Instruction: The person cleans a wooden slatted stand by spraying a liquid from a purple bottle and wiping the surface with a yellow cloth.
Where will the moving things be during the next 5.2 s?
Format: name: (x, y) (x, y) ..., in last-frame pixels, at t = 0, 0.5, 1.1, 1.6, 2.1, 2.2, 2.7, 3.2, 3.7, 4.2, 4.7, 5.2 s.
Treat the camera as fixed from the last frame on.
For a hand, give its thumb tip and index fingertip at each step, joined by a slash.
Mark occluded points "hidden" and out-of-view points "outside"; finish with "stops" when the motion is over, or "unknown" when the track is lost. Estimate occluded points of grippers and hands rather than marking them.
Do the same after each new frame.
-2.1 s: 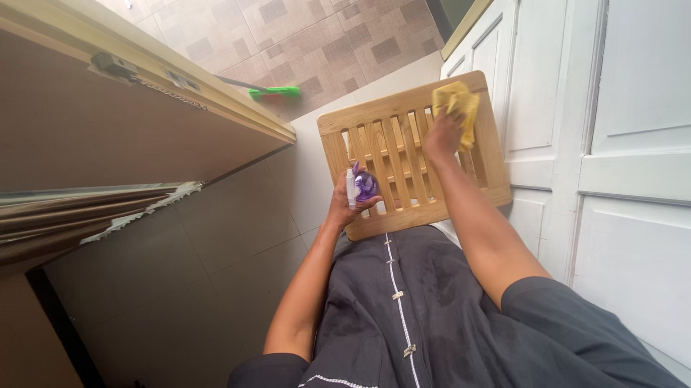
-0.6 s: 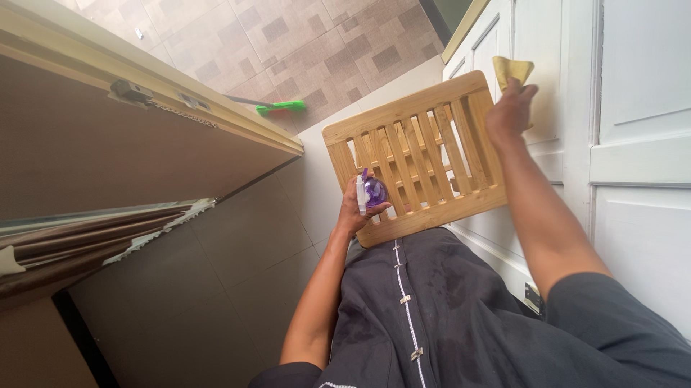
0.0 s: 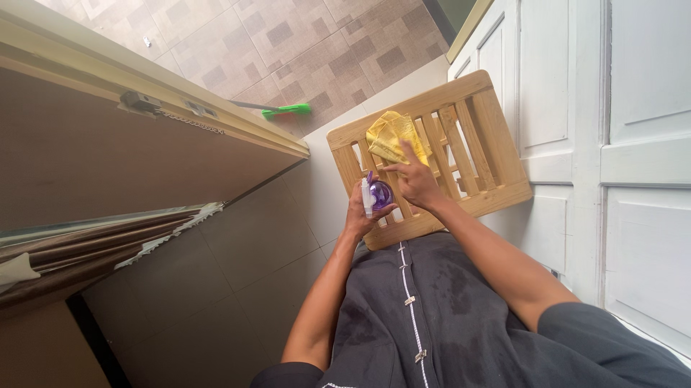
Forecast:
purple spray bottle: (377, 194) (426, 185) (447, 213) (448, 213) (456, 210) (453, 210) (450, 215) (453, 214) (452, 211) (456, 210) (452, 206) (455, 204)
yellow cloth: (394, 138) (402, 138) (415, 143) (421, 139) (410, 135) (406, 137) (426, 169) (420, 128) (416, 181) (429, 128) (420, 161) (443, 113)
left hand: (397, 207)/(375, 177) (428, 210)/(418, 163) (401, 143)/(390, 141) (408, 133)/(415, 124) (404, 155)/(420, 132) (403, 161)/(417, 140) (419, 182)/(417, 166) (408, 147)/(425, 135) (423, 197)/(415, 180) (416, 146)/(431, 133) (409, 173)/(402, 184) (431, 126)/(440, 110)
right hand: (402, 177)/(385, 166) (415, 191)/(422, 162) (443, 199)/(447, 175) (446, 196)/(446, 174) (445, 203)/(460, 180) (441, 210)/(455, 183) (437, 220)/(456, 182) (440, 217)/(461, 181) (439, 215)/(462, 177) (441, 213)/(463, 176) (439, 211)/(461, 173) (440, 208)/(449, 185)

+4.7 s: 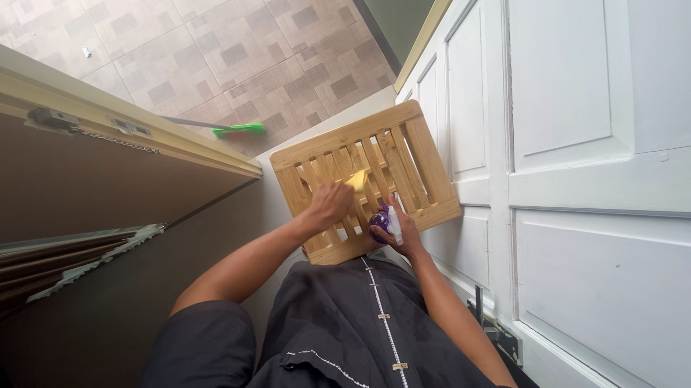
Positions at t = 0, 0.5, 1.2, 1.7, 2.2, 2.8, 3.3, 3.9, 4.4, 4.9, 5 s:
purple spray bottle: (384, 225) (387, 223) (395, 223) (396, 226) (317, 229) (305, 206) stops
yellow cloth: (356, 182) (379, 140) (331, 184) (341, 216) (332, 202) (337, 187) (360, 152) (383, 134) (397, 189) (345, 141) (338, 152)
left hand: (346, 194)/(340, 204) (368, 151)/(376, 138) (335, 206)/(328, 188) (376, 266)/(350, 223) (330, 234)/(300, 215) (320, 206)/(285, 196) stops
right hand: (372, 230)/(393, 194) (373, 227)/(383, 206) (384, 221)/(390, 206) (383, 218)/(398, 203) (329, 233)/(326, 207) (335, 210)/(339, 200) (351, 168)/(360, 170) (372, 139)/(376, 136) (388, 196)/(392, 190) (338, 153)/(341, 156) (330, 167)/(334, 163)

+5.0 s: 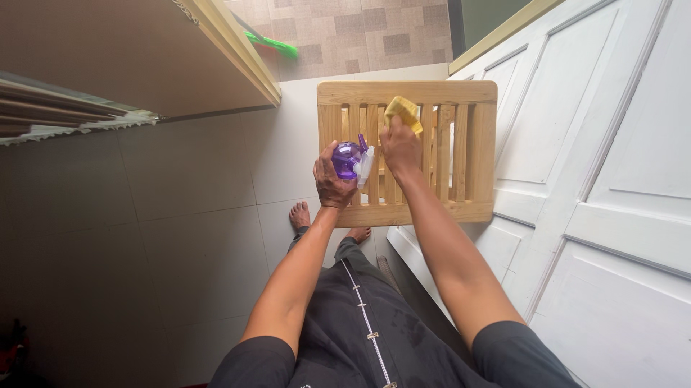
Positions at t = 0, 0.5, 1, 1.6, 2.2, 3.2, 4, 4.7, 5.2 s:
purple spray bottle: (350, 160) (351, 161) (357, 164) (358, 164) (352, 155) (367, 163) (370, 167) stops
yellow cloth: (403, 114) (462, 162) (410, 148) (478, 189) (413, 180) (417, 186) (420, 189) (414, 194) (414, 191)
left hand: (365, 167)/(333, 140) (371, 171)/(340, 146) (377, 176)/(348, 148) (376, 181)/(348, 150) (368, 172)/(339, 141) (377, 183)/(362, 144) (377, 187)/(363, 147) (370, 190)/(371, 149) (376, 184)/(377, 156)
right hand: (385, 127)/(390, 125) (449, 161)/(456, 164) (398, 162)/(404, 163) (469, 187)/(475, 191) (391, 188)/(399, 191) (397, 200)/(415, 196) (400, 201)/(418, 198) (396, 207)/(415, 203) (393, 204)/(414, 199)

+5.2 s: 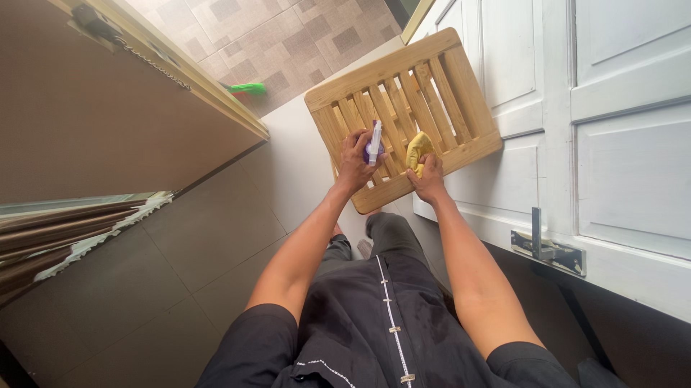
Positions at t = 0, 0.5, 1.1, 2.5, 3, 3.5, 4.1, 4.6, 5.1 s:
purple spray bottle: (373, 148) (369, 152) (359, 133) (353, 160) (359, 162) (360, 156) (399, 156) (411, 154) (350, 132)
yellow cloth: (419, 152) (418, 153) (443, 67) (413, 152) (483, 117) (458, 105) (471, 114) (461, 115) (479, 67)
left hand: (384, 158)/(374, 134) (382, 159)/(372, 139) (367, 128)/(360, 120) (362, 156)/(352, 146) (373, 158)/(342, 137) (367, 153)/(363, 117) (420, 154)/(419, 138) (437, 148)/(438, 115) (365, 129)/(334, 113)
right hand: (407, 173)/(423, 160) (409, 175)/(423, 162) (436, 82)/(450, 54) (415, 166)/(416, 148) (472, 136)/(480, 117) (445, 120)/(457, 101) (493, 116)/(476, 107) (482, 117)/(465, 104) (458, 84)/(494, 65)

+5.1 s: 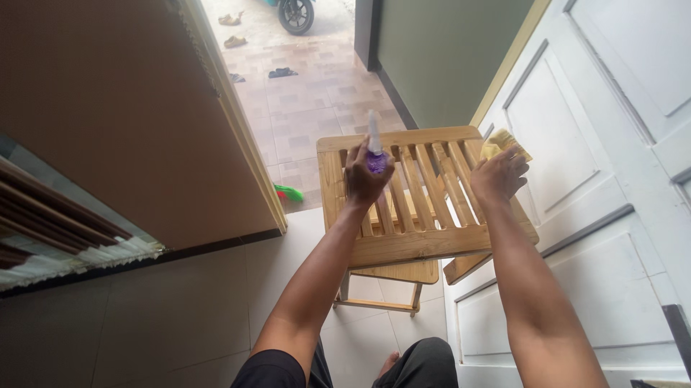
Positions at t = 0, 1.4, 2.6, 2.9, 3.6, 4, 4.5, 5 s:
purple spray bottle: (375, 157) (390, 156) (395, 164) (392, 167) (393, 164) (392, 160) (391, 163) (390, 166)
yellow cloth: (502, 148) (447, 155) (493, 164) (454, 145) (515, 178) (426, 157) (466, 226) (438, 150)
left hand: (390, 157)/(365, 134) (403, 166)/(388, 145) (407, 175)/(399, 154) (406, 172)/(396, 154) stops
right hand: (483, 161)/(517, 149) (437, 167)/(447, 162) (494, 168)/(508, 169) (448, 146)/(461, 141) (523, 176)/(540, 178) (412, 166)/(419, 160) (467, 236)/(476, 225) (431, 153)/(444, 148)

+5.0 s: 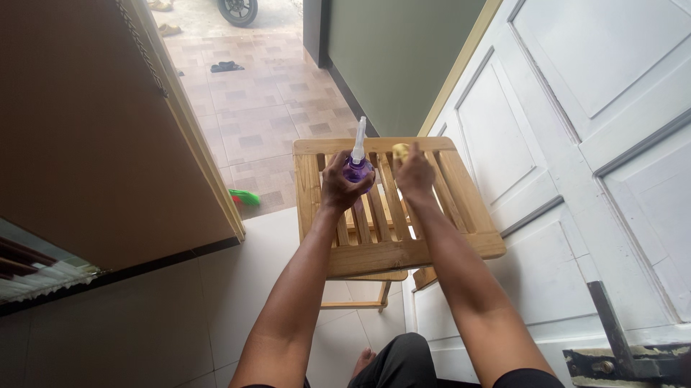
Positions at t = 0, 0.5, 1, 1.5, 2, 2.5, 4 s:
purple spray bottle: (357, 169) (357, 166) (361, 165) (359, 165) (359, 168) (364, 174) (449, 272)
yellow cloth: (403, 152) (396, 234) (454, 176) (396, 182) (440, 220) (394, 199) (413, 183)
left hand: (371, 171)/(358, 156) (369, 167)/(357, 154) (375, 167)/(362, 155) (372, 164)/(361, 154) (371, 168)/(362, 156) (369, 167)/(370, 161) (415, 185)/(406, 161)
right hand: (396, 155)/(408, 149) (391, 258)/(395, 240) (461, 175)/(475, 171) (393, 196)/(396, 190) (445, 227)/(458, 221) (388, 209)/(408, 185) (459, 235)/(446, 226)

